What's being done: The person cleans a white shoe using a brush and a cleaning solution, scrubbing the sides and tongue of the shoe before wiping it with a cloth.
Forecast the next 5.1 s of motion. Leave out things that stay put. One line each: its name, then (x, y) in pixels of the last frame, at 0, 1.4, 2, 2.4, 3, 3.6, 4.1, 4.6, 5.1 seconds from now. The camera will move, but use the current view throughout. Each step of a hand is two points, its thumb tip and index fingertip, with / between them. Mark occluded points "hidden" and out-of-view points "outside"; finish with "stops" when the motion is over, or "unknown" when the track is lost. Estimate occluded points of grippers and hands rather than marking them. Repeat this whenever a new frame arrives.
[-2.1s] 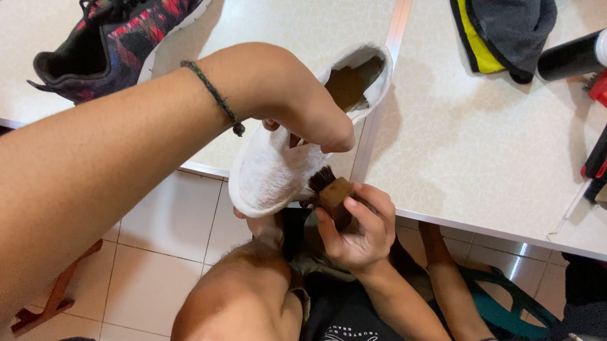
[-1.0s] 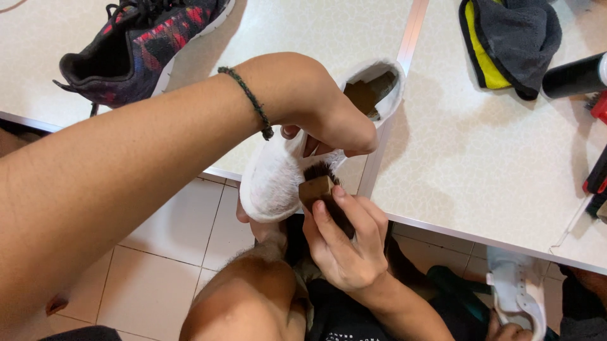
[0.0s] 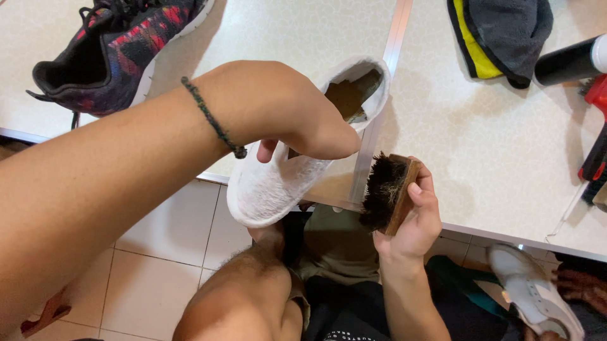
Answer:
white slip-on shoe: (303, 152) (320, 149) (318, 147) (312, 146) (295, 112) (271, 99) (268, 105) (260, 119) (264, 123)
wooden brush with dark brown bristles: (391, 194) (392, 211) (391, 211) (397, 205) (359, 150) (363, 145) (302, 168) (319, 186) (327, 163)
left hand: (341, 145)/(309, 142) (368, 122)/(346, 143) (349, 130)/(347, 124) (341, 124)/(339, 128) (309, 80)/(292, 85) (260, 62)/(252, 83) (257, 81)/(245, 100) (258, 99)/(247, 116) (266, 106)/(254, 120)
right hand: (413, 189)/(409, 162) (415, 202)/(402, 175) (414, 203)/(400, 176) (420, 196)/(403, 173) (383, 143)/(381, 123) (376, 154)/(403, 131) (309, 196)/(315, 181) (326, 215)/(337, 209) (333, 189)/(345, 187)

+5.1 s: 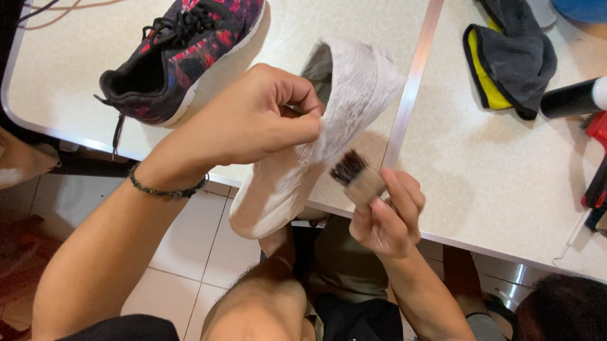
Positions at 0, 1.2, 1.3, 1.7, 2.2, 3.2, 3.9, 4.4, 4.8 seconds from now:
white slip-on shoe: (313, 140) (312, 148) (310, 146) (308, 149) (302, 158) (325, 155) (324, 154) (324, 158) (318, 156)
wooden brush with dark brown bristles: (359, 180) (424, 139) (408, 129) (476, 92) (445, 95) (367, 148) (375, 132) (379, 112) (375, 149)
left hand: (315, 126)/(305, 138) (316, 130)/(308, 144) (313, 126)/(308, 142) (310, 129)/(304, 141) (322, 122)/(304, 132) (427, 70)/(370, 111) (387, 75)/(390, 135) (397, 69)/(404, 106) (380, 69)/(334, 104)
right hand: (363, 204)/(377, 203) (419, 165)/(462, 151) (412, 133)/(443, 111) (495, 100)/(525, 65) (467, 86)/(482, 61) (378, 141)/(387, 126) (389, 121)/(401, 102) (396, 101)/(408, 79) (388, 135)/(399, 111)

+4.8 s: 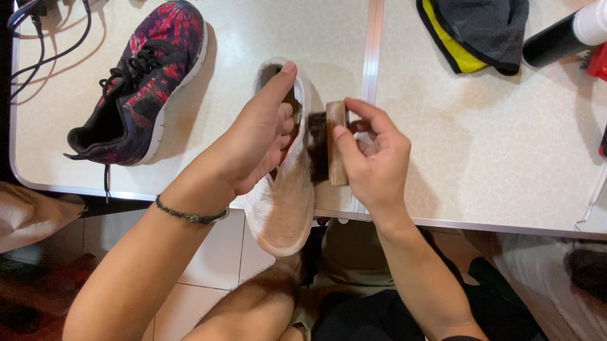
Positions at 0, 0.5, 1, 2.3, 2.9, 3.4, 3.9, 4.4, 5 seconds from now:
white slip-on shoe: (283, 161) (284, 161) (282, 157) (284, 160) (276, 159) (276, 159) (216, 131) (217, 131) (245, 137)
wooden brush with dark brown bristles: (329, 144) (333, 178) (318, 202) (351, 163) (369, 52) (363, 72) (337, 96) (330, 101) (347, 142)
left hand: (289, 68)/(287, 106) (286, 74)/(297, 97) (283, 65)/(288, 105) (287, 74)/(297, 116) (204, 225)/(193, 204) (256, 249)/(227, 260) (205, 230)/(138, 211) (251, 224)/(144, 204) (266, 220)/(151, 217)
right hand: (338, 127)/(346, 100) (343, 162)/(356, 135) (326, 191)/(337, 166) (363, 148)/(370, 124) (385, 26)/(381, 11) (376, 51)/(382, 27) (347, 76)/(349, 57) (336, 84)/(344, 57) (362, 125)/(364, 108)

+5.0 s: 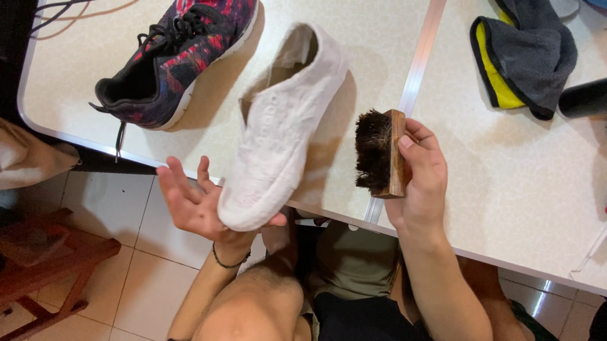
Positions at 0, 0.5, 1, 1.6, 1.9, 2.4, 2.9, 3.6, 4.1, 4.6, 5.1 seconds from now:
white slip-on shoe: (282, 128) (269, 113) (273, 110) (281, 115) (283, 118) (283, 119) (279, 117) (291, 111) (301, 104) (292, 103) (295, 109)
wooden brush with dark brown bristles: (381, 153) (366, 134) (333, 124) (330, 140) (350, 123) (360, 99) (344, 149) (352, 165) (341, 162) (356, 164) (355, 147)
left hand: (288, 216)/(174, 190) (255, 209)/(131, 147) (262, 208)/(133, 137) (284, 214)/(158, 150) (290, 216)/(167, 161) (291, 218)/(175, 164) (290, 212)/(170, 157) (301, 204)/(178, 148) (310, 198)/(200, 139) (303, 198)/(191, 140) (302, 189)/(217, 152)
right hand: (403, 141)/(405, 123) (373, 151)/(396, 135) (342, 134)/(359, 109) (342, 155)/(350, 130) (360, 136)/(370, 111) (372, 106)/(384, 79) (361, 164)/(372, 136) (365, 183)/(380, 160) (358, 172)/(371, 143) (368, 183)/(390, 162) (369, 159)/(382, 135)

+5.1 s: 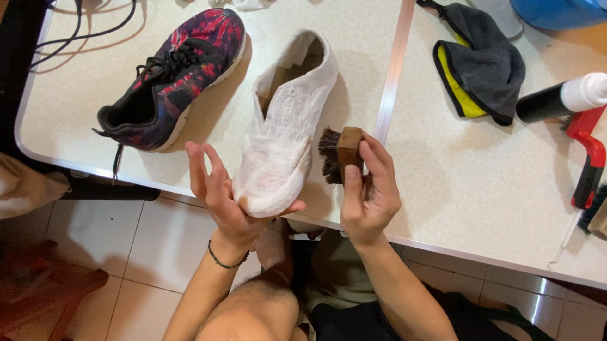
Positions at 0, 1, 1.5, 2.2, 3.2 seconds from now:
white slip-on shoe: (285, 124) (288, 133) (284, 131) (278, 119) (271, 103)
wooden brush with dark brown bristles: (341, 155) (319, 152) (271, 149) (350, 85) (359, 54)
left hand: (296, 195)/(217, 164) (317, 198)/(254, 181) (315, 215)/(244, 197) (285, 204)/(179, 157) (258, 189)/(161, 130)
right hand: (355, 165)/(364, 143) (327, 163)/(317, 148) (285, 160)/(266, 135) (358, 96)/(379, 54) (367, 53)/(398, 17)

